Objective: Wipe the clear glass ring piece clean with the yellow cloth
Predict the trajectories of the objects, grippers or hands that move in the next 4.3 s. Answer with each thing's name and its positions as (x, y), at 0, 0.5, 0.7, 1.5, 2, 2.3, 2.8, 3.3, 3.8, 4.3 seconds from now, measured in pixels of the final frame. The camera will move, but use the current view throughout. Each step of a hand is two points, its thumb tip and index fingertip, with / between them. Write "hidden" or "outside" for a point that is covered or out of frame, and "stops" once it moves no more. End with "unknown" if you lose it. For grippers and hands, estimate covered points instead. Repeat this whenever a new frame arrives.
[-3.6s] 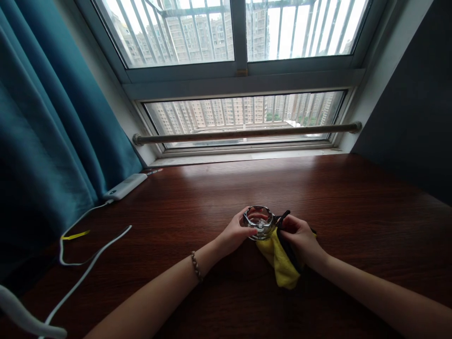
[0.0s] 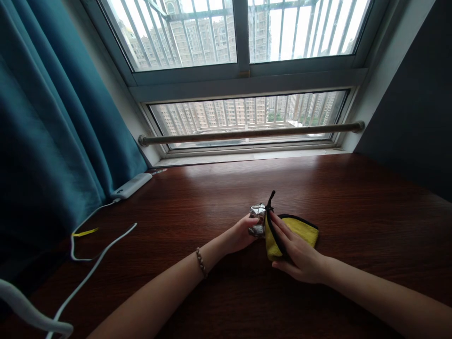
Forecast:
clear glass ring piece: (258, 220) (254, 216) (252, 214) (257, 212) (256, 218) (256, 219) (252, 211) (256, 218) (255, 213) (252, 214)
right hand: (273, 263)/(269, 221) (268, 275)/(257, 236) (269, 257)/(263, 224) (270, 276)/(257, 236) (272, 252)/(266, 221) (272, 251)/(266, 221) (273, 263)/(262, 230) (270, 256)/(268, 221) (271, 263)/(263, 228) (269, 261)/(264, 227)

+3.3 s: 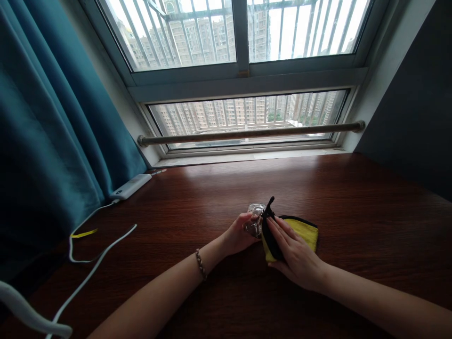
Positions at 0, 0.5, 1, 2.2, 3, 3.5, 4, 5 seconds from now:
clear glass ring piece: (256, 219) (255, 214) (252, 215) (263, 225) (264, 232) stops
left hand: (251, 212)/(267, 218) (247, 206)/(264, 216) (246, 209)/(260, 215) (261, 238)/(267, 218) (266, 246)/(270, 224) (266, 243)/(267, 220) (266, 245)/(266, 219) (273, 249)/(263, 212)
right hand: (270, 257)/(268, 222) (270, 265)/(262, 230) (269, 262)/(264, 228) (268, 270)/(263, 231) (271, 256)/(266, 233) (267, 261)/(264, 230) (270, 264)/(263, 235) (272, 248)/(270, 237)

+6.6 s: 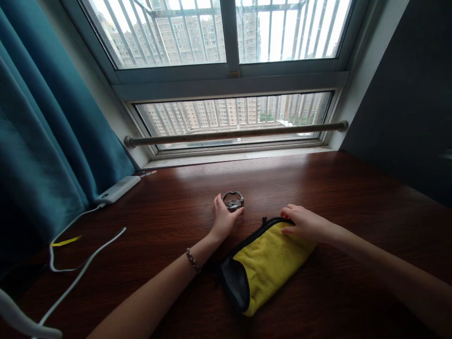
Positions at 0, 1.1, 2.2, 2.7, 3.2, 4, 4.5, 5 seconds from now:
yellow cloth with black trim: (268, 264) (268, 266) (267, 261) (262, 262) (268, 258) (252, 273) (250, 271) (244, 268)
left hand: (242, 208)/(222, 192) (238, 254)/(231, 258) (266, 307)/(258, 250) (272, 316)/(269, 262) (257, 307)/(258, 255) (224, 245)/(226, 242) (223, 259)/(225, 249) outside/(265, 309)
right hand: (284, 230)/(283, 221) (281, 225)/(283, 222) (255, 270)/(253, 233) (266, 235)/(260, 213) (292, 227)/(295, 215) (238, 311)/(239, 312) (233, 331)/(233, 329) (249, 254)/(242, 232)

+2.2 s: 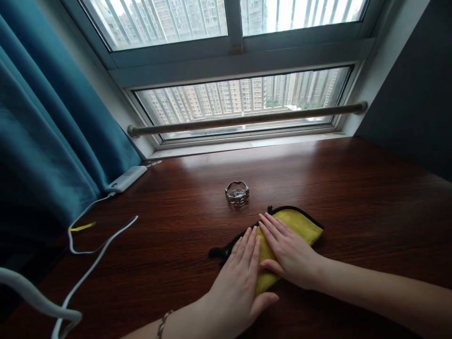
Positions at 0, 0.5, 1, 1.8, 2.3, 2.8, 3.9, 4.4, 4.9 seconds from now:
yellow cloth with black trim: (272, 250) (267, 250) (274, 247) (257, 261) (255, 259) (249, 256) (424, 202) (432, 220) (440, 241)
left hand: (271, 295)/(263, 240) (277, 304)/(275, 252) (262, 295)/(263, 244) (228, 234)/(230, 231) (228, 248)/(229, 238) (250, 336)/(271, 299) outside/(271, 303) outside/(274, 305) (237, 206)/(222, 185)
right hand: (260, 259)/(258, 222) (272, 224)/(265, 202) (300, 217)/(302, 205) (243, 299)/(245, 300) (239, 315)/(238, 313) (254, 243)/(247, 222) (439, 190)/(444, 180) unknown

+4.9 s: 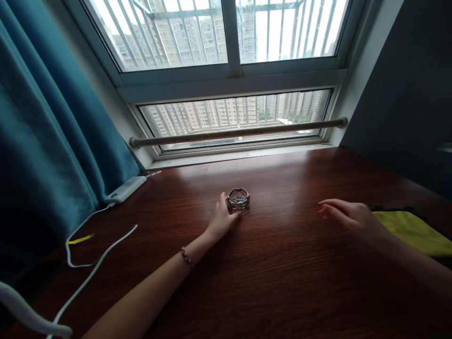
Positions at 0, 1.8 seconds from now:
clear glass ring piece: (238, 200) (363, 181)
left hand: (240, 212)/(226, 192) (247, 220)/(245, 208)
right hand: (326, 208)/(321, 206) (366, 178)/(366, 176)

